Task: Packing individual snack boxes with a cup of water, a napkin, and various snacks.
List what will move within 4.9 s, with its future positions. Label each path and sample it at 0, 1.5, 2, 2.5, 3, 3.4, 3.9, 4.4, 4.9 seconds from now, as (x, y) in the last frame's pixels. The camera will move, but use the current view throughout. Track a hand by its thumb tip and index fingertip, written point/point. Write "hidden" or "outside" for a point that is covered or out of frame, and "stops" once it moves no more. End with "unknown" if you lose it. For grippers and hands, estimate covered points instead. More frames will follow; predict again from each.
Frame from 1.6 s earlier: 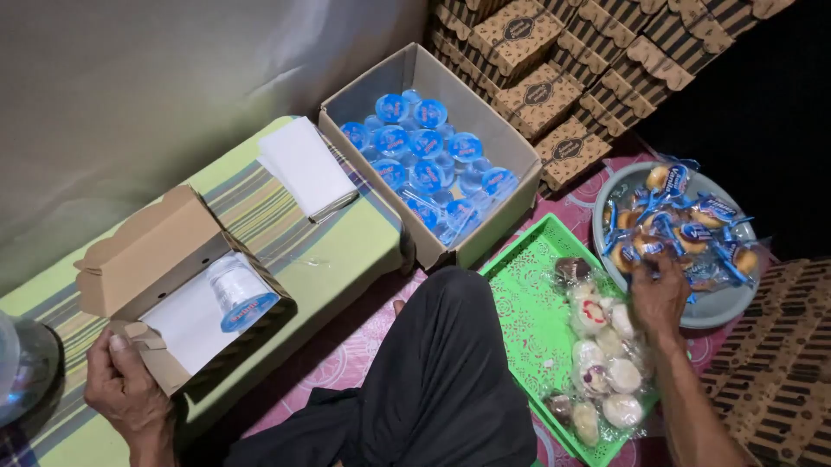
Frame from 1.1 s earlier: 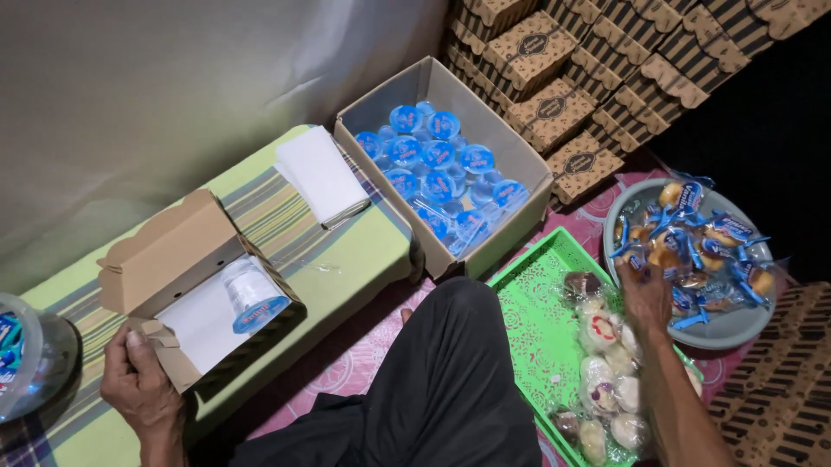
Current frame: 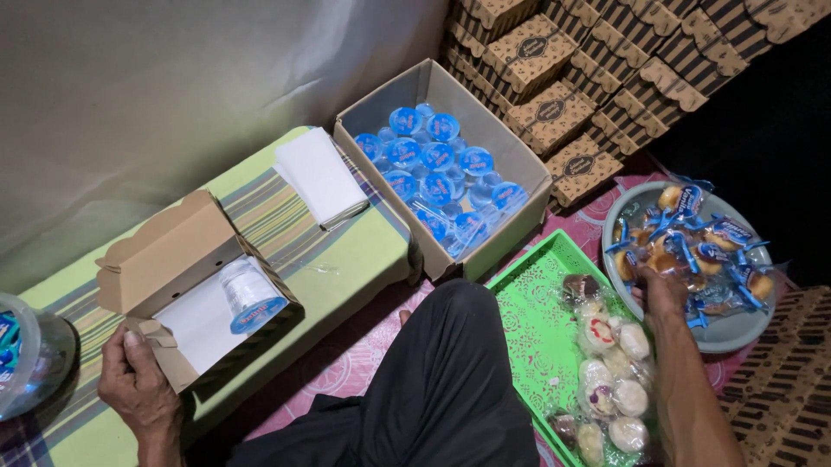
Susu Vanila bread in blue wrapper: (643, 261) (510, 231) (348, 310) (278, 420) (210, 387) (133, 329) (142, 290) (155, 303) (171, 304)
left hand: (132, 339)/(133, 324) (138, 338)/(136, 323) (107, 394)/(115, 385) (235, 444)/(236, 396) (149, 424)/(163, 384) (74, 369)/(94, 364) (103, 319)/(94, 305) (114, 325)/(113, 325) (125, 310)/(121, 328)
right hand: (641, 268)/(646, 272) (517, 247)/(513, 229) (353, 337)/(366, 307) (292, 444)/(276, 446) (247, 386)/(231, 347) (162, 322)/(142, 292) (166, 275)/(158, 231) (171, 276)/(161, 267) (175, 274)/(164, 272)

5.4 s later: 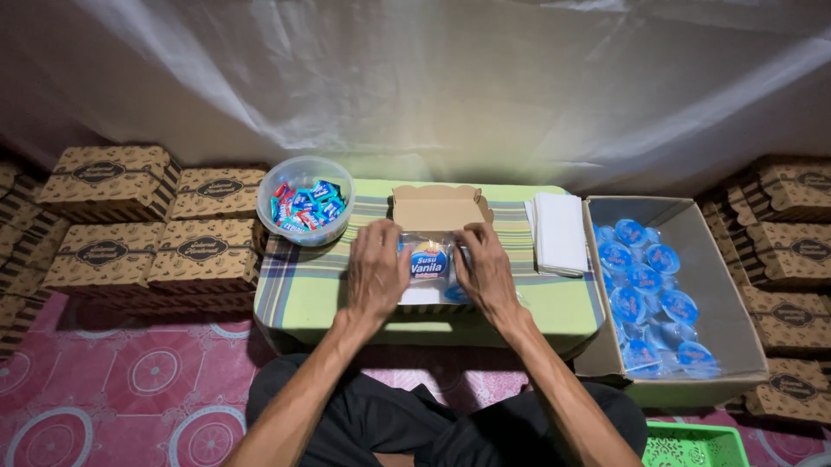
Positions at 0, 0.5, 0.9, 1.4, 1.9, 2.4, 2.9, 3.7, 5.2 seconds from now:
wrapped white cake with red markings: outside outside outside outside outside outside outside outside (554, 330)
left hand: (409, 245)/(404, 236) (438, 282)/(431, 256) (437, 277)/(429, 255) (398, 271)/(392, 241) (400, 280)/(397, 254) (396, 282)/(394, 262) (395, 283)/(395, 262) (401, 285)/(399, 265) (398, 282)/(391, 262)
right hand: (457, 248)/(452, 239) (447, 278)/(438, 255) (447, 279)/(438, 258) (452, 306)/(452, 273) (447, 301)/(453, 266) (519, 383)/(534, 344) outside outside (552, 347)/(558, 314)

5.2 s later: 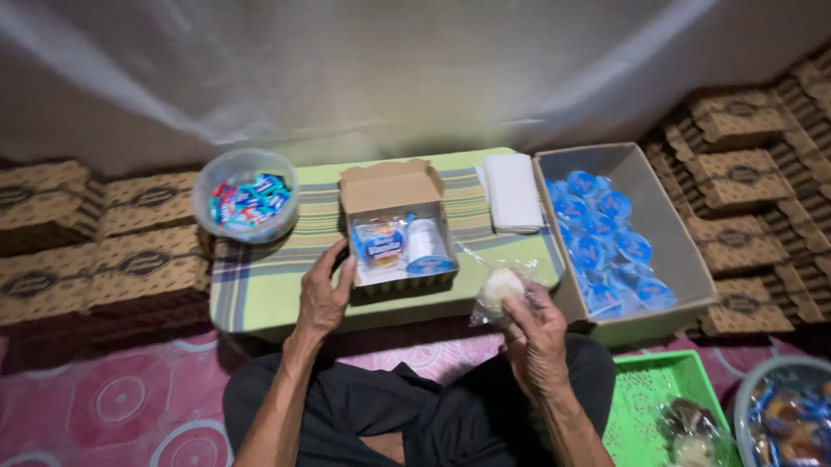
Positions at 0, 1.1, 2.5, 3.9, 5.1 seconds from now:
wrapped white cake with red markings: (501, 291) (374, 271) (381, 274) (373, 277) (381, 263)
left hand: (352, 264)/(345, 245) (373, 276)/(369, 253) (346, 269)/(349, 266) (381, 299)/(371, 262) (378, 262)/(360, 260)
right hand: (510, 306)/(514, 272) (440, 276)/(416, 243) (405, 270)/(403, 257) (394, 273)/(404, 235) (397, 250)/(395, 246)

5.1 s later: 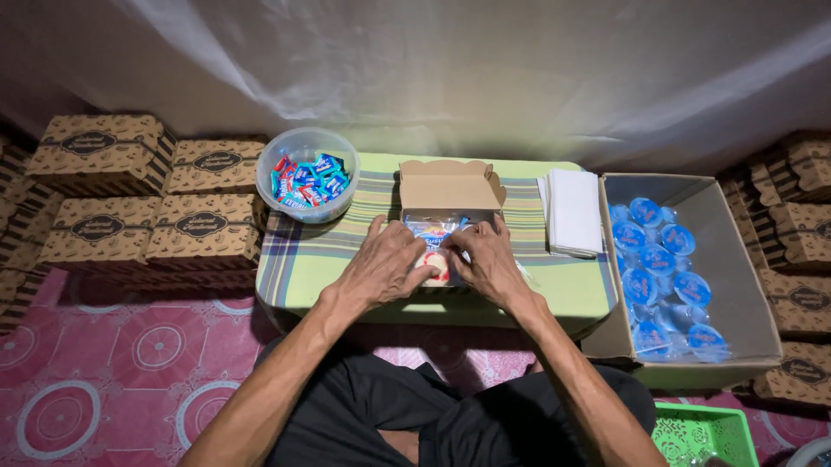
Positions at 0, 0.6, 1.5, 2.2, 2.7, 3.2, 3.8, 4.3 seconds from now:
left hand: (433, 266)/(414, 261) (424, 273)/(431, 253) (447, 280)/(444, 261) (460, 280)/(449, 249) (463, 273)/(446, 242) (436, 255)/(437, 223) (351, 282)/(355, 262) (310, 178)/(313, 166)
right hand: (451, 256)/(449, 251) (459, 255)/(454, 249) (464, 263)/(456, 247) (462, 289)/(467, 259) (464, 287)/(464, 264) (489, 284)/(504, 249) (511, 262)/(500, 251) (515, 263)/(505, 247)

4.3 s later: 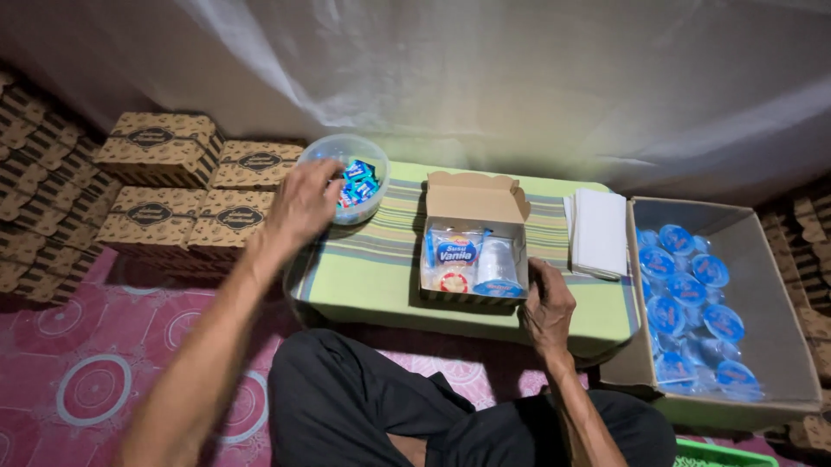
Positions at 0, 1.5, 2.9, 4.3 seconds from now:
small blue-green wrapped candy: hidden hidden (415, 217) (466, 266)
left hand: (341, 182)/(344, 172) (339, 192)/(341, 189) (401, 207)/(403, 207) (462, 285)/(459, 280)
right hand: (537, 278)/(528, 261) (533, 281)/(529, 263) (533, 279)/(530, 264) (472, 288)/(471, 281)

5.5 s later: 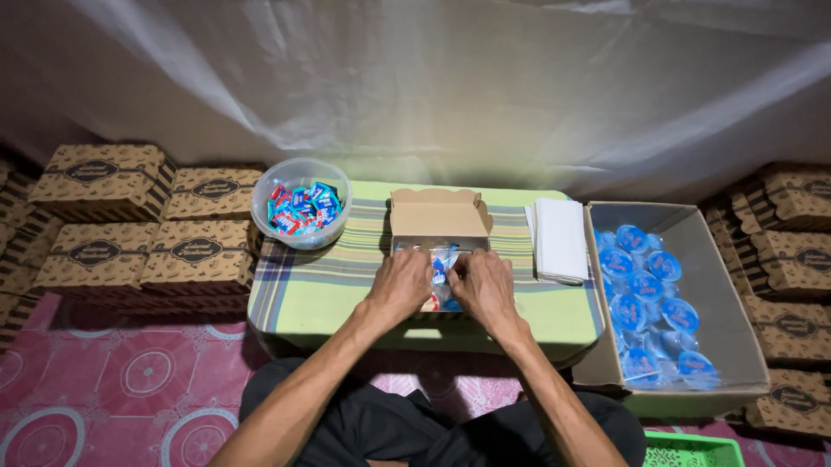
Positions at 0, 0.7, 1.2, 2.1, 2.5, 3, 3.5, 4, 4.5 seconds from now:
brown patterned cardboard snack box: (440, 253) (440, 253) (440, 253) (438, 257) (437, 266) (434, 286) stops
left hand: (428, 271)/(426, 276) (417, 261)/(416, 258) (402, 244)/(403, 247) (388, 229)/(381, 210) (385, 237)/(392, 200) (378, 290)/(400, 259) (382, 316)/(399, 292) stops
right hand: (451, 274)/(456, 281) (452, 272)/(456, 275) (484, 257)/(483, 256) (493, 231)/(497, 208) (497, 241)/(498, 216) (495, 293)/(483, 268) (500, 317)/(485, 293) (497, 322)/(484, 295) (495, 327)/(483, 297)

